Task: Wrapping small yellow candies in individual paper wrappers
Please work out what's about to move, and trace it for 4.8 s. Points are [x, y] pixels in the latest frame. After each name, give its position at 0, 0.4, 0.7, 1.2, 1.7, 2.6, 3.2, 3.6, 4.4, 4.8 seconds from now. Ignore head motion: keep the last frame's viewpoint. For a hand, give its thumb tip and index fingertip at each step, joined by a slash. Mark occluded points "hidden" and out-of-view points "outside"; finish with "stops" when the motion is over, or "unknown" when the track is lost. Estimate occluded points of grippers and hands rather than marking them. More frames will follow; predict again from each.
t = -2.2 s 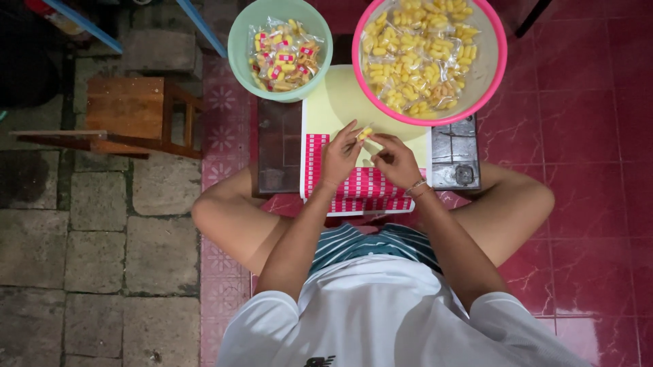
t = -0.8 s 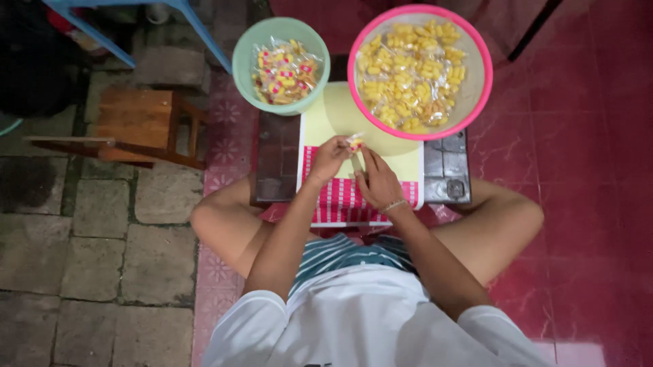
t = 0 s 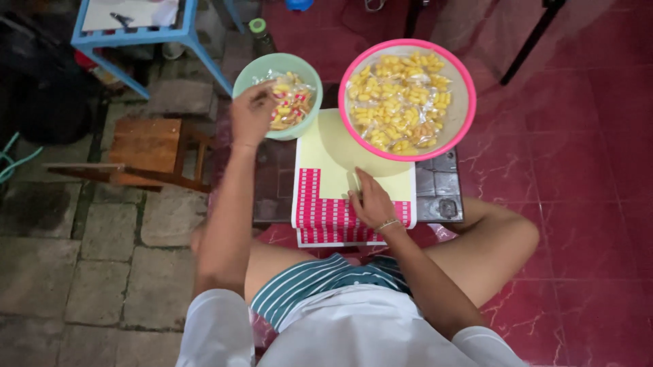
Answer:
clear packet of yellow candies: [274, 93] [270, 95] [296, 107] [295, 96] [270, 89] hidden hidden hidden hidden hidden
clear packet of orange-yellow candies: hidden hidden hidden hidden hidden hidden [406, 124] [358, 173] [362, 175] [362, 175]
left hand: [276, 100]/[278, 91] [269, 98]/[272, 84] [287, 110]/[285, 105] [293, 94]/[286, 95] [279, 92]/[271, 80] [282, 166]/[283, 159] [306, 171]/[302, 167] [313, 182]/[318, 169] [316, 176]/[319, 170] [318, 174]/[320, 170]
right hand: [351, 191]/[357, 166] [351, 191]/[355, 169] [350, 191]/[352, 172] [350, 191]/[352, 173] [350, 198]/[347, 173] [422, 133]/[432, 113] [395, 134]/[400, 116] [359, 177]/[357, 158] [369, 188]/[368, 164] [372, 190]/[371, 163]

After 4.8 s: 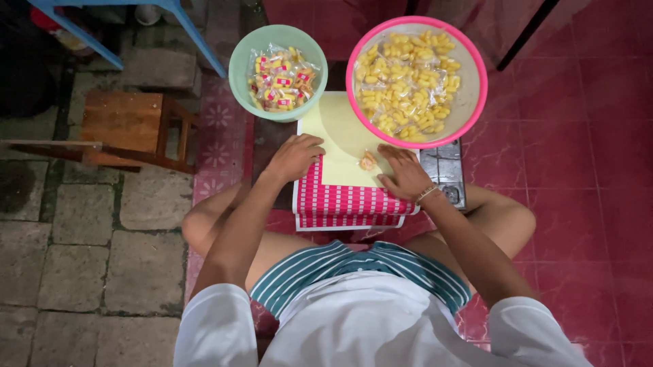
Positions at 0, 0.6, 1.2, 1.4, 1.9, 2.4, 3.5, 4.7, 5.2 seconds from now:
small red label sticker: hidden hidden hidden hidden hidden hidden [311, 159] [353, 163] [357, 166]
left hand: [320, 160]/[323, 155] [319, 157]/[321, 154] [323, 158]/[320, 157] [323, 158]/[320, 156] [323, 154]/[320, 154] [321, 157]/[322, 155] [319, 162]/[316, 156] [358, 170]/[358, 154] [357, 173]/[363, 156]
right hand: [378, 177]/[377, 150] [383, 176]/[381, 150] [384, 176]/[381, 149] [383, 177]/[381, 150] [381, 180]/[377, 151] [381, 180]/[377, 152] [384, 175]/[381, 149] [362, 188]/[360, 169] [361, 174]/[360, 165]

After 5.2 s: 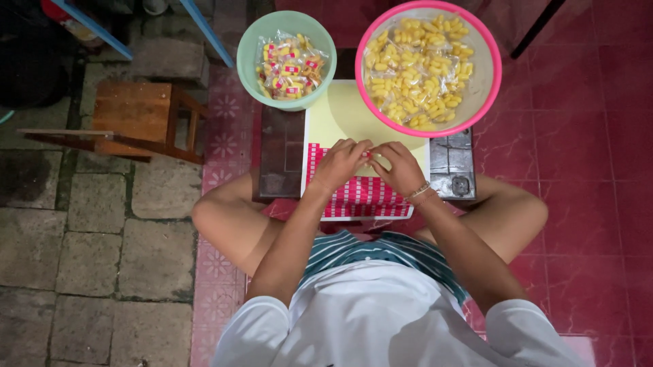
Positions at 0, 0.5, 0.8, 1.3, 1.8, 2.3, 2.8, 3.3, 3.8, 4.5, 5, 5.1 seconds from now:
left hand: [367, 161]/[372, 144] [369, 160]/[377, 142] [367, 166]/[367, 141] [359, 165]/[360, 152] stops

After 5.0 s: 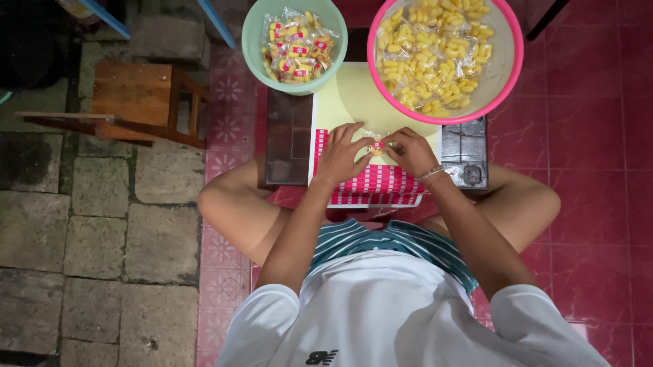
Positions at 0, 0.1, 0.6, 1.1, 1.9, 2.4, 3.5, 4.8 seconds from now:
clear packet of orange-yellow candies: [375, 148] [376, 148] [376, 149] [377, 148] [380, 147] [379, 146] [378, 149] [367, 125]
left hand: [370, 155]/[373, 142] [370, 155]/[373, 143] [370, 157]/[372, 143] [371, 156]/[372, 146] [356, 154]/[360, 147] [371, 175]/[379, 157] [371, 170]/[376, 152] [372, 129]/[369, 114]
right hand: [385, 150]/[382, 143] [385, 150]/[382, 141] [390, 158]/[380, 140] [401, 158]/[384, 147] [405, 155]/[387, 146] [404, 158]/[387, 146] [399, 157]/[385, 150] [411, 154]/[406, 135]

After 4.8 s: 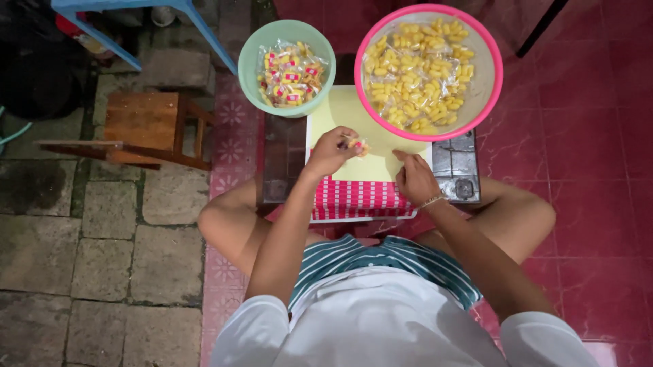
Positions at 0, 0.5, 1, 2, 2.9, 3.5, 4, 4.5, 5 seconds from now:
clear packet of orange-yellow candies: [357, 146] [299, 89] [264, 81] stops
clear packet of yellow candies: hidden hidden hidden [441, 83] [371, 170] [365, 169] stops
left hand: [361, 149]/[357, 135] [307, 97]/[295, 79] [326, 120]/[322, 104] [324, 166]/[322, 150] [318, 156]/[320, 149] stops
right hand: [402, 171]/[396, 154] [401, 171]/[395, 151] [393, 172]/[388, 164] [431, 79]/[441, 75] [374, 168]/[373, 153] [367, 184]/[362, 164] stops

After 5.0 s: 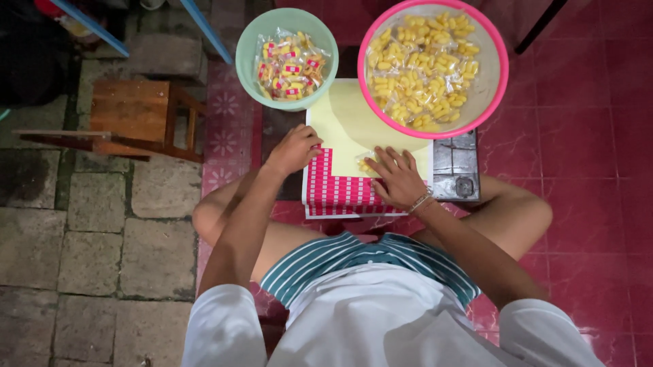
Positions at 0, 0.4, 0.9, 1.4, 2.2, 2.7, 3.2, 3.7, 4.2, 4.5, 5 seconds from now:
small red label sticker: hidden hidden hidden hidden hidden hidden [304, 142] [333, 142] [376, 151] [378, 148] [371, 154]
left hand: [320, 152]/[319, 146] [320, 149]/[319, 146] [321, 146]/[319, 146] [320, 152]/[318, 146] [320, 146]/[314, 149] [316, 144]/[321, 138] [309, 139]/[314, 123] [338, 143]/[338, 126] [372, 157]/[380, 145] [371, 162]/[368, 134] [366, 169]/[358, 146]
right hand: [372, 182]/[365, 160] [369, 184]/[363, 160] [367, 182]/[364, 156] [372, 181]/[366, 158] [371, 181]/[367, 158] [372, 181]/[366, 157] [369, 175]/[367, 150] [370, 163]/[370, 148] [377, 152]/[374, 153] [387, 150]/[383, 148] [378, 157]/[376, 154]

